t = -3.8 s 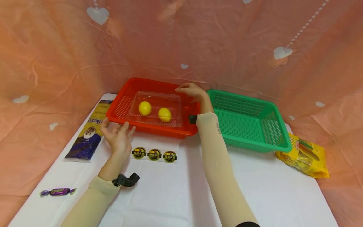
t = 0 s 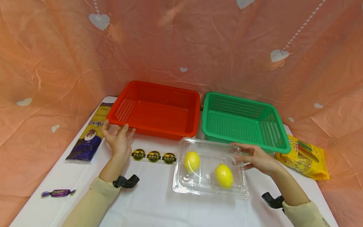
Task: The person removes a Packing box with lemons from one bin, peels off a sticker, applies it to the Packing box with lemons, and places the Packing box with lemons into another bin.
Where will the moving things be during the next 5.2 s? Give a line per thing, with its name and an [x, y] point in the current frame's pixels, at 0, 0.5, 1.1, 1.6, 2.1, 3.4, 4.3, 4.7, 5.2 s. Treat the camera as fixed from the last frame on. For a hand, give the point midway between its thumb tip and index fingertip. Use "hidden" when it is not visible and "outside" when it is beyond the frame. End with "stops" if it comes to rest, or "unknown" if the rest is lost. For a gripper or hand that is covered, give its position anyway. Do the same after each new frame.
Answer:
white sticker backing strip: [146, 155] [146, 155] [146, 155] [146, 155] [146, 155] [164, 130] [177, 141] [165, 147] [161, 143]
round black and yellow sticker: hidden hidden hidden [123, 152] [123, 152] [160, 141] [169, 144] [170, 145] [175, 141]
left hand: [115, 122] [115, 122] [114, 122] [108, 129] [116, 148] [150, 140] [166, 146] [162, 149] [153, 152]
right hand: [231, 151] [231, 152] [231, 152] [234, 151] [243, 152] [181, 153] [170, 151] [173, 148] [178, 142]

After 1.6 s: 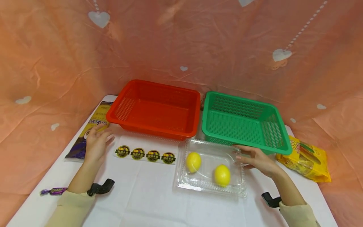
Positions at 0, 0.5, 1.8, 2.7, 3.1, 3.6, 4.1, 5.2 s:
white sticker backing strip: [145, 154] [145, 154] [162, 130] [175, 142] [163, 148] [158, 144] [153, 140] [146, 142]
round black and yellow sticker: [123, 151] [123, 151] [158, 141] [168, 144] [168, 146] [174, 141] [194, 136] [222, 142]
left hand: [108, 128] [116, 147] [148, 140] [163, 147] [159, 150] [151, 152] [117, 140] [115, 138]
right hand: [234, 152] [244, 153] [178, 154] [168, 151] [171, 149] [177, 142] [199, 137] [228, 144]

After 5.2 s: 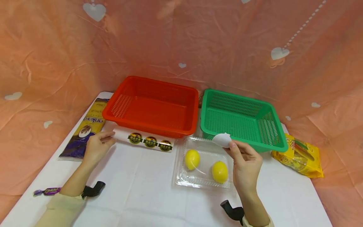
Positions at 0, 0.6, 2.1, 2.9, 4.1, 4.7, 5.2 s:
round black and yellow sticker: [222, 140] [222, 142] [213, 154] [213, 159] stops
left hand: [112, 136] [177, 143] [206, 151] [206, 159] [206, 158] [205, 158] [206, 154]
right hand: [229, 142] [229, 144] [218, 156] [215, 159] [211, 159] [209, 158] [212, 148]

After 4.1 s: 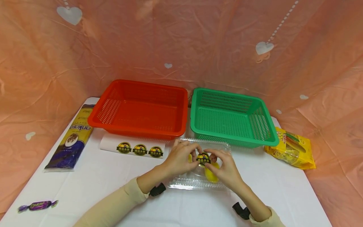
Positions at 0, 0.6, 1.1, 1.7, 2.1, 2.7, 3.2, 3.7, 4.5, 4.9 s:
clear plastic box with lemons: [202, 168] [202, 168] [202, 168] [202, 168] [202, 168] [203, 166] [203, 165] [207, 171] [215, 143] [217, 124]
round black and yellow sticker: [203, 159] [204, 160] [202, 161] [203, 160] [203, 160] [203, 160] [203, 160] [206, 166] [210, 135] [211, 117]
left hand: [197, 159] [196, 159] [198, 154] [195, 151] [185, 152] [177, 150] [177, 152] [179, 156] [178, 130] [180, 113]
right hand: [203, 159] [201, 158] [204, 148] [209, 147] [246, 134] [275, 137] [271, 138] stops

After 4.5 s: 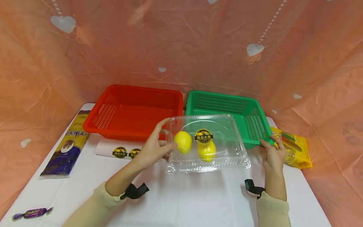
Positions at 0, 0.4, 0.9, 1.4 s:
clear plastic box with lemons: [206, 143] [208, 125] [223, 111] hidden
round black and yellow sticker: [204, 136] [205, 118] [222, 104] hidden
left hand: [172, 132] [174, 116] [194, 97] unknown

